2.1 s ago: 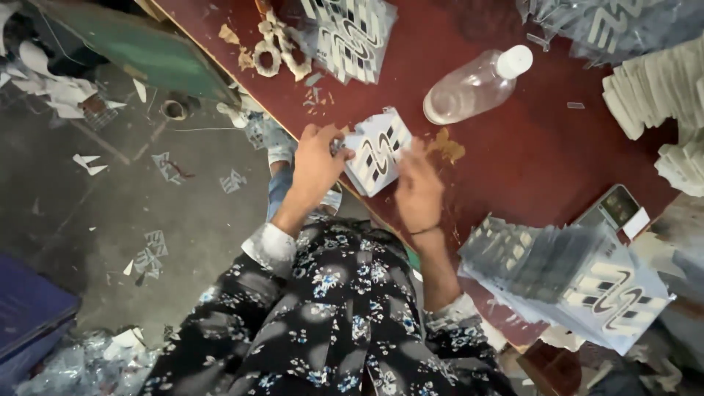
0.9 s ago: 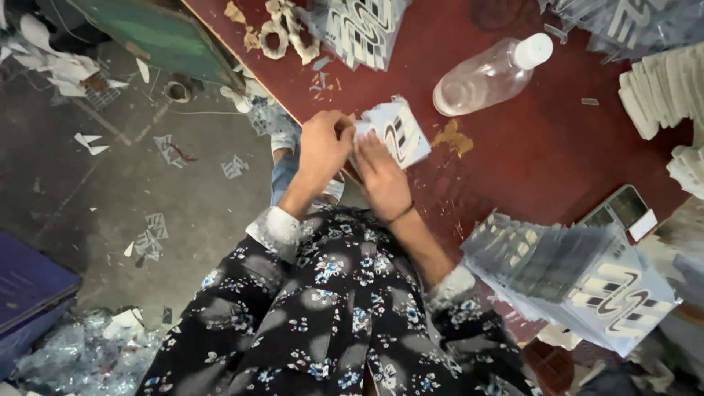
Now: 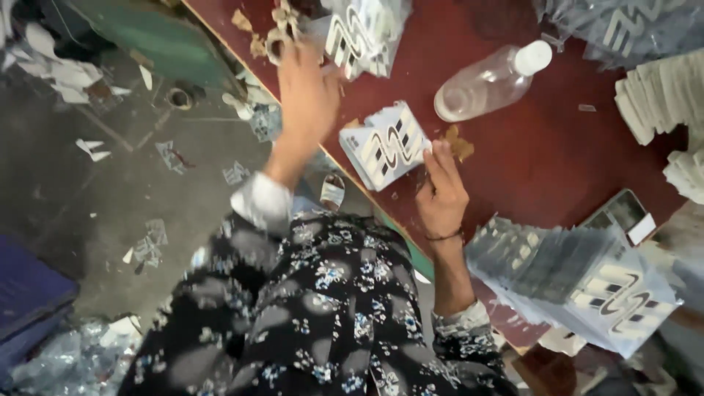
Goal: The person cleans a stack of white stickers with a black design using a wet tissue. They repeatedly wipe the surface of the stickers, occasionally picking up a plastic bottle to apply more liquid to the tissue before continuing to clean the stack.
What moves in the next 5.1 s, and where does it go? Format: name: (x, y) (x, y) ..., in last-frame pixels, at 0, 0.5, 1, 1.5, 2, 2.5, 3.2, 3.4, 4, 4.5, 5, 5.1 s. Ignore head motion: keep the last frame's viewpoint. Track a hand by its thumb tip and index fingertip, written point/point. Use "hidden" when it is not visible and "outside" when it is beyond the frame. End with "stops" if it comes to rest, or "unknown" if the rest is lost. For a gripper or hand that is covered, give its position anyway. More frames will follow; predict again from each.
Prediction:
crumpled white tissue: (428, 147) (411, 158) (397, 167) (421, 147) (423, 140) (425, 133) (458, 168) (447, 169) (451, 165) (454, 162) (427, 166) (421, 167)
white sticker with black design: (361, 38) (375, 37) (375, 37) hidden hidden hidden hidden hidden hidden hidden hidden hidden
white sticker with black design: (387, 146) (405, 137) (395, 154) (373, 27) (367, 30) (367, 30) hidden hidden hidden hidden hidden hidden
white sticker with black design: hidden hidden hidden (393, 150) (386, 146) (392, 145) (405, 118) (375, 44) (375, 44) hidden hidden hidden
white sticker with black design: hidden hidden hidden hidden hidden hidden (404, 169) (404, 169) (406, 157) (419, 162) (415, 155) (418, 149)
left hand: (340, 76)/(329, 59) (357, 141)/(363, 123) (356, 147)/(356, 141) (353, 98)/(334, 68) (357, 139)/(353, 131) (358, 141)/(353, 134) (362, 124)/(366, 121) (357, 112)/(341, 88) (378, 147)/(377, 143) (380, 160)/(384, 152) (382, 150)/(380, 141) (381, 154)/(380, 151)
right hand: (434, 173)/(427, 146) (389, 154)/(384, 129) (398, 175)/(386, 167) (427, 150)/(430, 135) (403, 159)/(400, 145) (413, 160)/(409, 145) (455, 182)/(459, 170) (448, 183)/(451, 169) (414, 168)/(406, 145) (453, 188)/(450, 168) (430, 184)/(427, 171) (405, 189)/(396, 175)

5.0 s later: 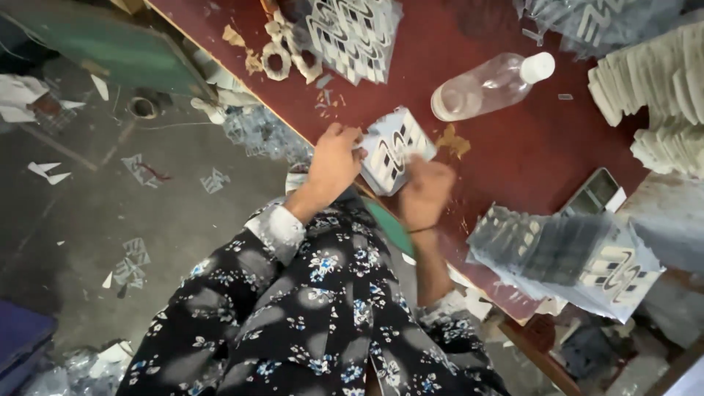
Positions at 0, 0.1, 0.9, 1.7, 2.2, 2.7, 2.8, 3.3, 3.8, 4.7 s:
crumpled white tissue: (407, 161) (400, 162) (365, 171) (395, 140) (414, 119) (445, 153) (444, 163) (377, 193) (404, 190) (452, 186)
white sticker with black design: (394, 151) (395, 145) (396, 150) (391, 154) (392, 157) (389, 146) (378, 108) (348, 47) stops
left hand: (361, 148)/(359, 140) (360, 152)/(359, 150) (358, 151)/(356, 148) (358, 152)/(356, 144) (356, 153)/(355, 147) (346, 132)/(351, 127) (341, 97)/(343, 91) (353, 159)/(354, 148) (353, 149)/(353, 144) (353, 160)/(355, 147)
right hand: (411, 177)/(406, 165) (387, 185)/(377, 172) (387, 187)/(382, 172) (414, 164)/(409, 153) (401, 148)/(398, 145) (453, 158)/(458, 144) (456, 167)/(460, 151) (391, 185)/(384, 172) (368, 177)/(370, 159) (454, 188)/(467, 168)

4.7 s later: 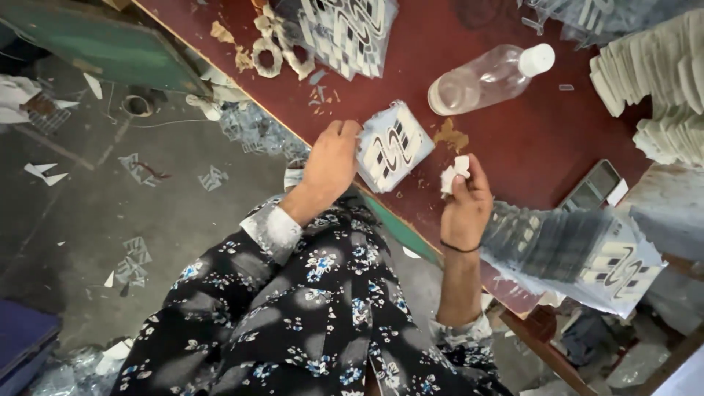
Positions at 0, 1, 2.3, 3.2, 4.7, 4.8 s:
crumpled white tissue: (455, 174) (431, 178) (414, 109) (377, 133) (427, 150) (424, 150)
white sticker with black design: (393, 147) (399, 138) (352, 35) hidden hidden hidden
white sticker with black design: hidden hidden (383, 148) (367, 152) (366, 141) (358, 146)
left hand: (354, 148)/(355, 136) (361, 121)/(363, 117) (362, 145)/(352, 131) (344, 148)/(331, 140) (338, 133)/(335, 122) (336, 129)/(335, 120)
right hand: (457, 176)/(471, 155) (441, 185)/(448, 169) (393, 146)/(386, 126) (372, 160)/(368, 139) (424, 160)/(428, 150) (419, 163)/(423, 153)

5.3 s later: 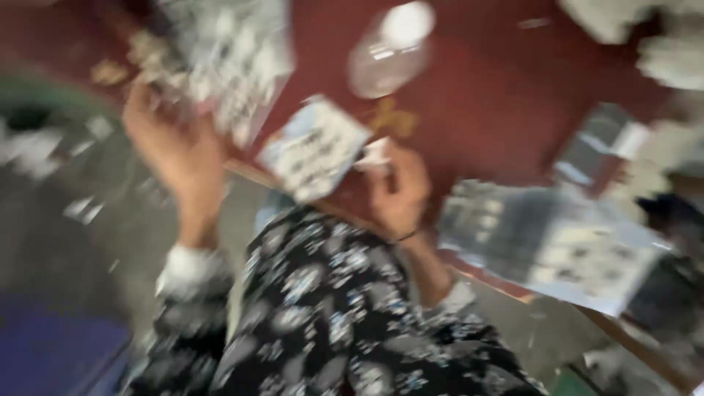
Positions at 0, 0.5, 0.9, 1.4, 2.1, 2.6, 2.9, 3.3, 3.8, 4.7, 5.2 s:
crumpled white tissue: (374, 155) (329, 149) (329, 121) (329, 90) (347, 128) (362, 159) (339, 151) (316, 142) (288, 132) (373, 139) (336, 103)
white sticker with black design: (236, 82) (249, 49) hidden hidden hidden hidden hidden hidden hidden hidden hidden
white sticker with black design: (316, 151) (320, 135) (317, 131) (317, 144) (325, 129) (266, 84) (223, 24) (223, 24) hidden hidden hidden
white sticker with black design: hidden hidden hidden hidden hidden (324, 138) (317, 131) (340, 127) (322, 123) (286, 60) (242, 28)
left hand: (197, 112)/(174, 96) (280, 148)/(275, 146) (279, 157)/(268, 137) (289, 156)/(277, 138) (290, 146)/(282, 138) (226, 108)/(209, 99) (284, 150)/(273, 132) (296, 145)/(287, 130) (287, 145)/(268, 140) (217, 97)/(196, 86) (289, 142)/(279, 131)
right hand: (374, 162)/(381, 148) (342, 169)/(334, 149) (305, 176)/(299, 146) (300, 156)/(295, 134) (329, 167)/(321, 144) (367, 164)/(363, 146) (342, 151)/(341, 125) (334, 145)/(327, 137) (316, 145)/(313, 128) (378, 151)/(369, 137) (330, 135)/(324, 123)

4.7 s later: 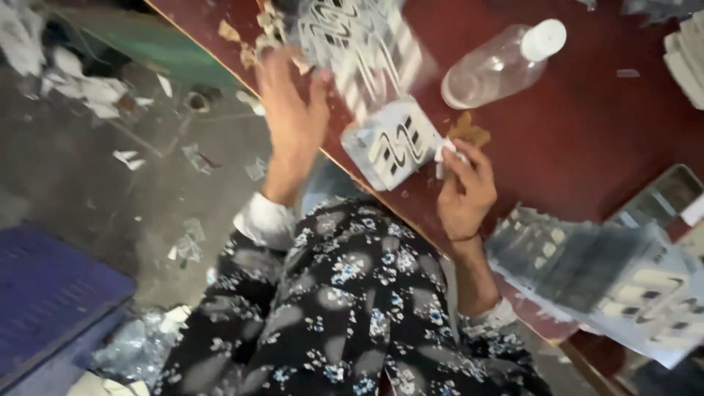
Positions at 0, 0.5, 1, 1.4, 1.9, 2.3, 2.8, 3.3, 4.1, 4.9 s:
crumpled white tissue: (445, 154) (412, 113) (429, 123) (443, 132) (445, 149) (436, 148) (434, 139) (432, 132) (431, 165) (439, 164)
white sticker with black design: (380, 64) (347, 26) hidden hidden hidden hidden hidden hidden hidden hidden
white sticker with black design: (394, 144) (385, 142) (381, 136) (391, 139) (397, 136) (350, 25) (350, 25) hidden hidden hidden
left hand: (320, 83)/(306, 69) (358, 139)/(351, 128) (348, 135)/(341, 131) (353, 140)/(346, 139) (351, 146)/(351, 133) (323, 91)/(312, 73) (351, 131)/(347, 129) (344, 131)/(334, 128) (360, 151)/(354, 129) (352, 141)/(352, 135)
right hand: (446, 167)/(443, 151) (398, 141)/(396, 129) (393, 149)/(393, 132) (434, 156)/(428, 138) (452, 167)/(451, 152) (441, 157)/(443, 146) (393, 138)/(388, 119) (411, 172)/(405, 151) (438, 181)/(435, 167) (444, 178)/(445, 168)

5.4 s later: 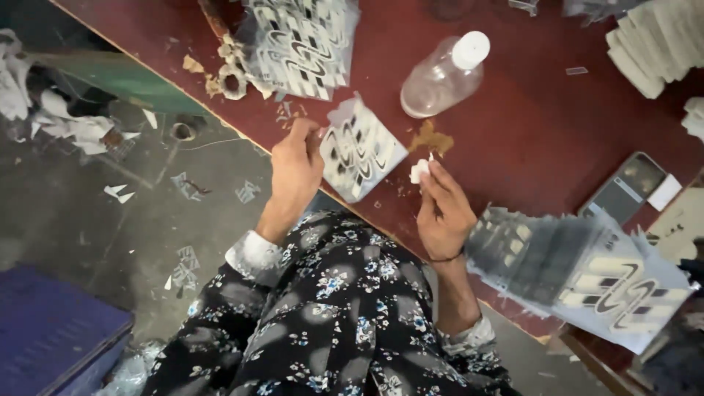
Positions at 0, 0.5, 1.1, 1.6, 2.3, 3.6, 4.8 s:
clear plastic bottle with white cap: (443, 77) (432, 73) (426, 71) (432, 64) (474, 82) (485, 77) (485, 77)
crumpled white tissue: (421, 171) (440, 34) (435, 52) (514, 95) (529, 59) hidden (390, 127)
white sticker with black design: (354, 152) (311, 68) (317, 55) (317, 55) (317, 55) hidden hidden
left hand: (316, 135)/(314, 131) (265, 78)/(262, 70) (309, 159)/(294, 142) (306, 168)/(294, 154) (311, 158)/(293, 137) (330, 148)/(325, 143) (340, 157)/(331, 145)
right hand: (426, 178)/(427, 169) (441, 78)/(451, 39) (402, 91)/(440, 42) (496, 90)/(530, 76) (478, 72)/(553, 48) (367, 153)/(358, 135) (380, 162)/(374, 153)

